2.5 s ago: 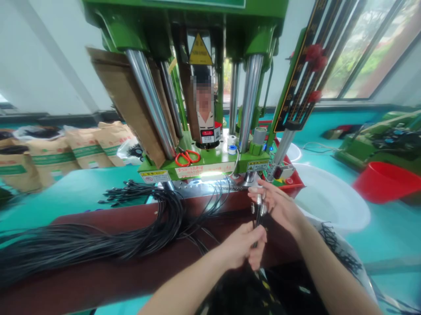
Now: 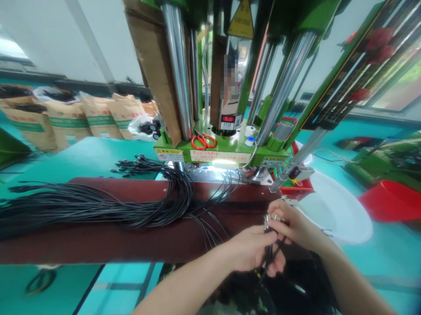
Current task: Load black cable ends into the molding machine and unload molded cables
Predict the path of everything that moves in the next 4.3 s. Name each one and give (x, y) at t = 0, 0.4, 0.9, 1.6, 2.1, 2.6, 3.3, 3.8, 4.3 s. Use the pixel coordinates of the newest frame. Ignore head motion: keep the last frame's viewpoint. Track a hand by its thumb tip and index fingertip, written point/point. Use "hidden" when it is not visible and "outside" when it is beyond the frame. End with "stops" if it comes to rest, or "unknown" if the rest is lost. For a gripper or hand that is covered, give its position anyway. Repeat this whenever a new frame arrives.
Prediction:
bunch of black cables with metal plugs: (269, 232) (268, 230) (248, 208) (257, 226) (258, 224) (253, 217) (253, 220) (250, 217) (247, 217)
metal fixture bar: hidden hidden (251, 181) (261, 205) (263, 205) (265, 204) (256, 203) stops
left hand: (277, 231)/(287, 243) (280, 221)/(283, 237) (253, 199)/(253, 210) (267, 225)/(260, 230) (268, 228)/(261, 231) (261, 216)/(258, 221) (263, 219)/(259, 226) (261, 215)/(255, 221) (259, 216)/(254, 221)
right hand: (270, 219)/(269, 213) (265, 215)/(250, 202) (255, 184)/(249, 178) (272, 214)/(263, 211) (273, 218)/(264, 210) (274, 218)/(268, 208) (268, 222)/(262, 210) stops

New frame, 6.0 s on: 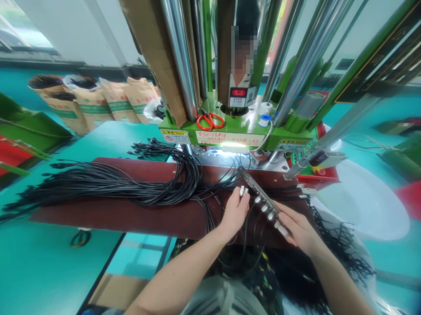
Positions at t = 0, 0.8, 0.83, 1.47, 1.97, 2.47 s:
bunch of black cables with metal plugs: (253, 210) (253, 212) (252, 211) (252, 216) (267, 223) (281, 217)
metal fixture bar: (264, 200) (262, 203) (263, 202) (258, 203) (280, 210) (291, 207)
right hand: (277, 212)/(269, 201) (276, 213)/(267, 203) (276, 213)/(267, 203) (274, 219)/(264, 203) (299, 230)/(290, 213) (303, 221)/(294, 210)

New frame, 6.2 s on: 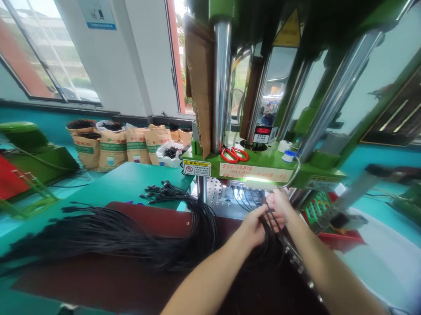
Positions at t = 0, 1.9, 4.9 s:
bunch of black cables with metal plugs: (296, 271) (296, 271) (248, 208)
metal fixture bar: (304, 266) (304, 266) (247, 192)
bunch of black cables with molded ends: (269, 227) (196, 213) hidden
left hand: (264, 205)/(272, 208) (187, 190)/(182, 205) (232, 193)/(233, 189)

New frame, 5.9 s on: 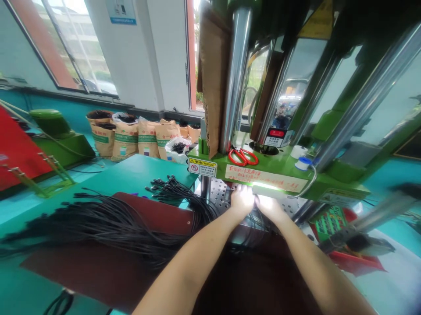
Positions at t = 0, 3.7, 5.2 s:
bunch of black cables with metal plugs: (254, 214) (255, 234) (255, 234)

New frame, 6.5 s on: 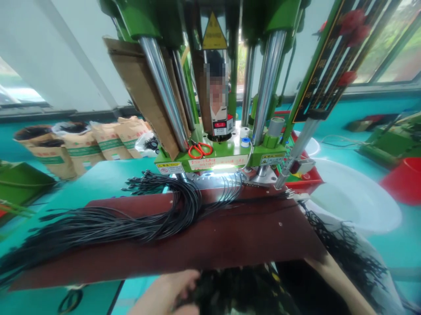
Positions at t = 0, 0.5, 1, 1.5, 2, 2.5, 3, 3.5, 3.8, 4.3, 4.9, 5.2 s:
metal fixture bar: (259, 186) (259, 186) (259, 186) (259, 186) (259, 186) (259, 186) (256, 185) (261, 199) (268, 201) stops
bunch of black cables with metal plugs: (271, 198) (275, 199) (280, 188) (255, 238) (264, 233) (266, 232) (248, 208) (249, 211) (261, 217) (261, 217) (260, 216) (257, 215)
left hand: (194, 302)/(197, 273) (259, 205)/(257, 200) (267, 205)/(263, 211) (244, 291)/(241, 298) (266, 240)/(268, 253) (275, 225)/(278, 237) (256, 204)/(254, 211) (259, 209)/(257, 215) (274, 222)/(268, 227) (273, 220)/(267, 226) (266, 215)/(263, 221) (267, 215)/(263, 220)
right hand: (304, 250)/(300, 238) (321, 252)/(318, 232) (299, 234)/(290, 222) (240, 240)/(232, 244) (272, 204)/(256, 194) (259, 209)/(245, 207) (264, 190)/(256, 183) (271, 215)/(268, 215) (279, 210)/(269, 210) (277, 213)/(269, 207) (273, 215)/(267, 208) (276, 214)/(271, 205)

